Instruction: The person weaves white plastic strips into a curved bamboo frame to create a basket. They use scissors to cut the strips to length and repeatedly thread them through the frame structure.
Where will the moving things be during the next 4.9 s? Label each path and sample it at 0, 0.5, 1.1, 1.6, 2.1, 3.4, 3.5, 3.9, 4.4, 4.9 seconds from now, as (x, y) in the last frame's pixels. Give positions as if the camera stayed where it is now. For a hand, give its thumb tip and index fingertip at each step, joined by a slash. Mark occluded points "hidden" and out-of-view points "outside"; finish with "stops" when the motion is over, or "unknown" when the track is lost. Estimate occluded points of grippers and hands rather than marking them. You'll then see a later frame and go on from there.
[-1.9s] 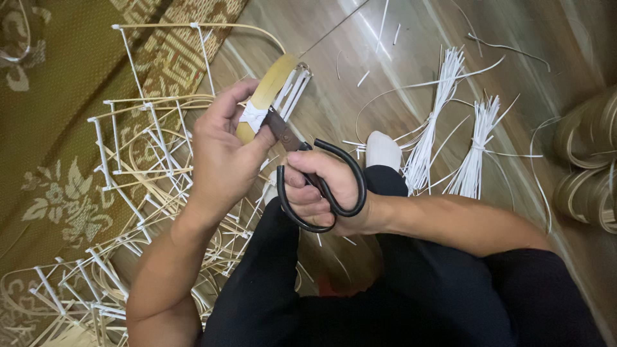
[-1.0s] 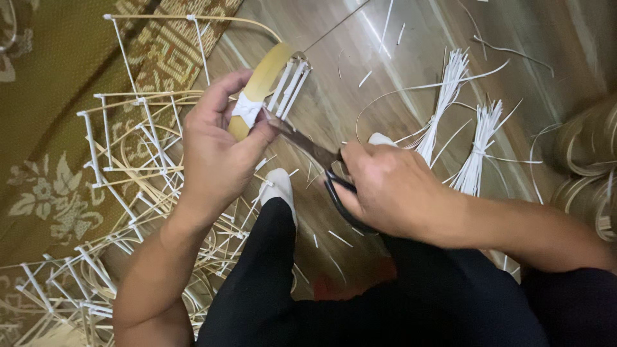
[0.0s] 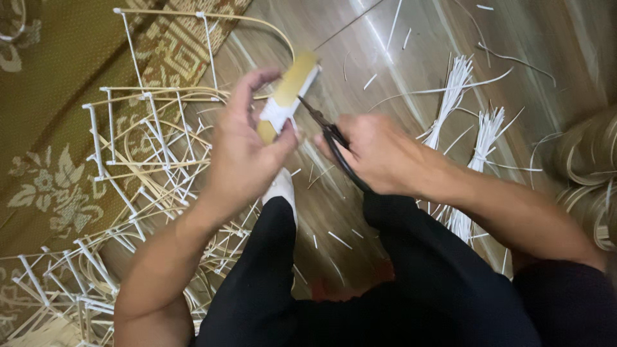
curved bamboo frame with wide band and white rungs: (288, 96) (283, 91) (273, 88) (280, 105) (270, 97) (268, 92) (266, 96) (273, 103) (276, 104) (286, 108)
black-handled scissors: (330, 135) (405, 129) (408, 131) (378, 113) stops
white plastic strip: hidden (321, 181) (312, 182) (306, 159) (332, 178) (264, 149) (259, 157) (264, 153) (264, 159) (267, 160)
left hand: (298, 129)/(279, 71) (291, 130)/(294, 127) (287, 127)/(285, 112) (301, 146)/(298, 139) (290, 133)/(291, 131) (249, 150)/(258, 147) (243, 151)/(255, 150) (242, 149)/(252, 150) (248, 149)/(255, 154) (253, 152)/(261, 158)
right hand: (316, 141)/(343, 154) (401, 135)/(413, 134) (407, 136)/(429, 129) (317, 149)/(301, 163) (300, 154)/(313, 164) (272, 167)/(280, 177) (270, 172)/(282, 182) (269, 163)/(293, 175) (271, 165)/(288, 170) (272, 167)/(285, 170)

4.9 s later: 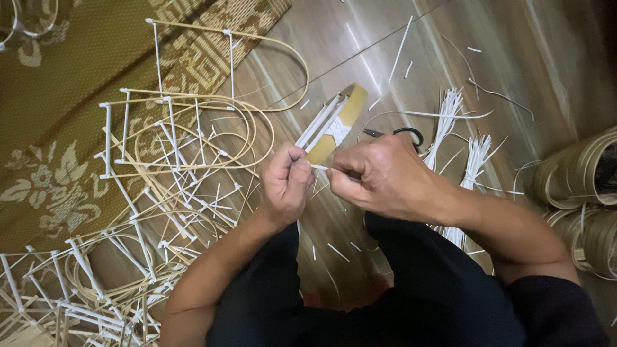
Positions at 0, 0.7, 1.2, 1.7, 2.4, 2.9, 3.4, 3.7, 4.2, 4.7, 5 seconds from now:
curved bamboo frame with wide band and white rungs: (335, 125) (340, 129) (384, 163) (361, 134) (350, 121) (352, 136) (348, 127) (345, 130) (388, 166) (332, 116) (334, 116)
white plastic strip: (320, 168) (319, 167) (326, 154) (295, 141) (337, 195) (318, 186) (364, 207) (330, 174) (331, 161) (309, 185) (356, 223)
left hand: (302, 161)/(305, 168) (300, 158)/(310, 168) (335, 180)/(340, 196) (321, 163)/(333, 163) (313, 147)/(318, 159) (319, 162)/(323, 171) (316, 165)/(318, 173) (315, 168)/(317, 178) (343, 191)/(354, 197) (346, 185)/(352, 182) (347, 176)/(339, 171)
right hand: (335, 173)/(343, 177) (331, 167)/(329, 166) (323, 138)/(324, 140) (348, 201)/(343, 181) (342, 208)/(329, 198) (338, 188)/(335, 178) (338, 196)/(340, 163) (347, 183)/(341, 190) (321, 146)/(320, 141) (333, 187)/(323, 162) (353, 211)/(342, 194)

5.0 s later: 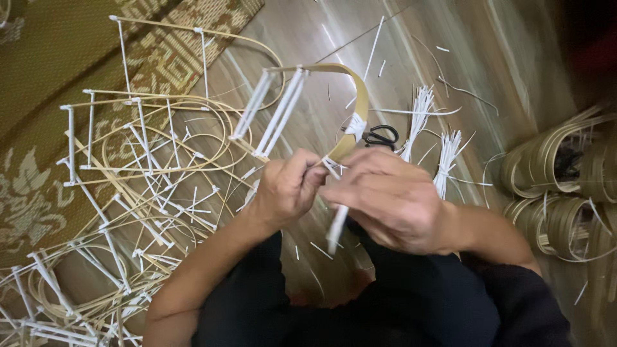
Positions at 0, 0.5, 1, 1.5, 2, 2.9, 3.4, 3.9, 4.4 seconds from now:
curved bamboo frame with wide band and white rungs: (313, 111) (316, 115) (323, 129) (330, 134) (364, 162) (355, 149) (312, 116) (337, 128) (321, 134)
white plastic strip: (338, 217) (337, 193) (331, 163) (318, 172) (312, 163) (291, 155) (306, 184) (339, 193) (314, 170)
left hand: (327, 171)/(320, 166) (320, 174)/(313, 175) (291, 149)/(294, 163) (309, 167)/(303, 172) (325, 186)/(337, 189) (310, 179)/(324, 173) (323, 176)/(326, 162) (309, 170)/(315, 169) (287, 154)/(296, 146)
right hand: (336, 205)/(324, 188) (351, 190)/(334, 179) (349, 204)/(343, 177) (330, 177)/(324, 178) (301, 148)/(301, 145) (297, 151)/(289, 140) (311, 187)/(305, 175) (338, 188)/(325, 181) (343, 197)/(332, 174)

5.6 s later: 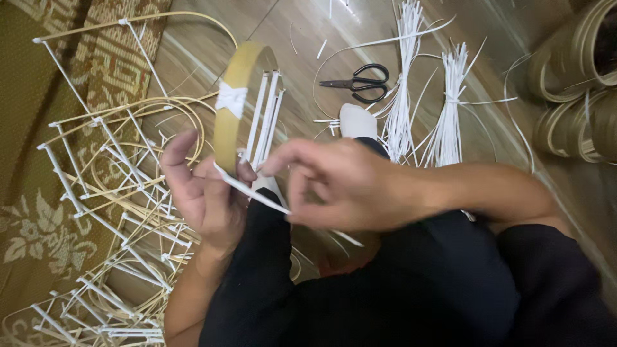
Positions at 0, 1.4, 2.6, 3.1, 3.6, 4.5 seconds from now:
curved bamboo frame with wide band and white rungs: (244, 104) (241, 112) (239, 114) (241, 115) (241, 115) (266, 128)
left hand: (217, 170)/(191, 141) (204, 175)/(218, 176) (200, 177)/(219, 175) (201, 176)/(219, 172) (200, 174)/(221, 172) (240, 196)/(248, 190)
right hand: (297, 219)/(270, 173) (411, 61)/(418, 44) (411, 89)/(416, 79) (397, 96)/(402, 84) (394, 82)/(393, 76) (535, 22)/(517, 7)

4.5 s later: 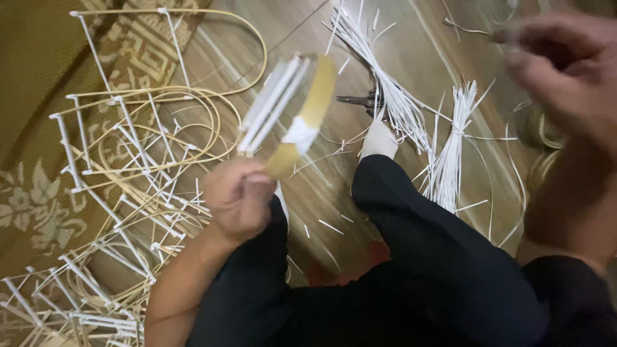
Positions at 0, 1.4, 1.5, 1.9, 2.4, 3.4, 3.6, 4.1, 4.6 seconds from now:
curved bamboo frame with wide band and white rungs: (294, 116) (233, 107) (260, 107) (300, 115) (303, 113) (296, 112) (303, 112) (308, 119) (358, 139)
white plastic strip: hidden (329, 149) (306, 165) (294, 172) (296, 164) (308, 171) (306, 170) (299, 162) (287, 147)
left hand: (263, 173)/(268, 172) (223, 159)/(230, 167) (255, 162)/(257, 169) (278, 162)/(281, 163) (286, 169)/(286, 170) (295, 164)/(294, 167) (295, 164)/(294, 169) (273, 171)/(289, 177) (302, 169)/(318, 180)
right hand: (533, 55)/(519, 41) (439, 134)/(435, 121) (419, 133)/(413, 103) (299, 185)/(308, 186) (310, 170)/(331, 180) (321, 178)/(330, 181) (321, 175)/(332, 177) (323, 144)/(319, 145) (271, 131)/(272, 127)

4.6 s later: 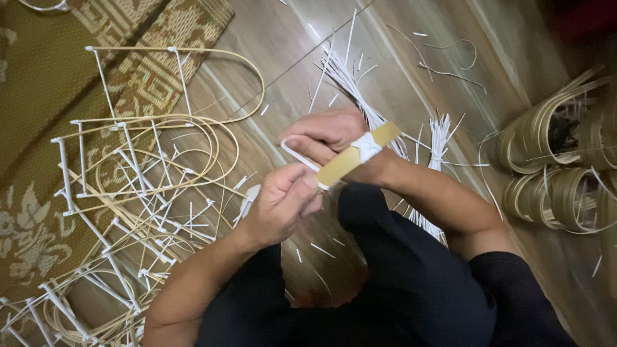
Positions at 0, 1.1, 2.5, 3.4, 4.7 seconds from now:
curved bamboo frame with wide band and white rungs: (360, 153) (298, 115) (288, 114) (283, 118) (271, 99)
white plastic strip: (299, 157) (272, 201) (280, 166) (272, 177) (278, 151)
left hand: (311, 178)/(323, 190) (268, 155)/(268, 157) (264, 161)/(259, 165) (316, 175)/(320, 179) (258, 147)/(259, 154)
right hand: (288, 141)/(287, 140) (318, 184)/(304, 174) (300, 172)/(301, 177) (301, 186)/(288, 161) (409, 204)/(382, 162)

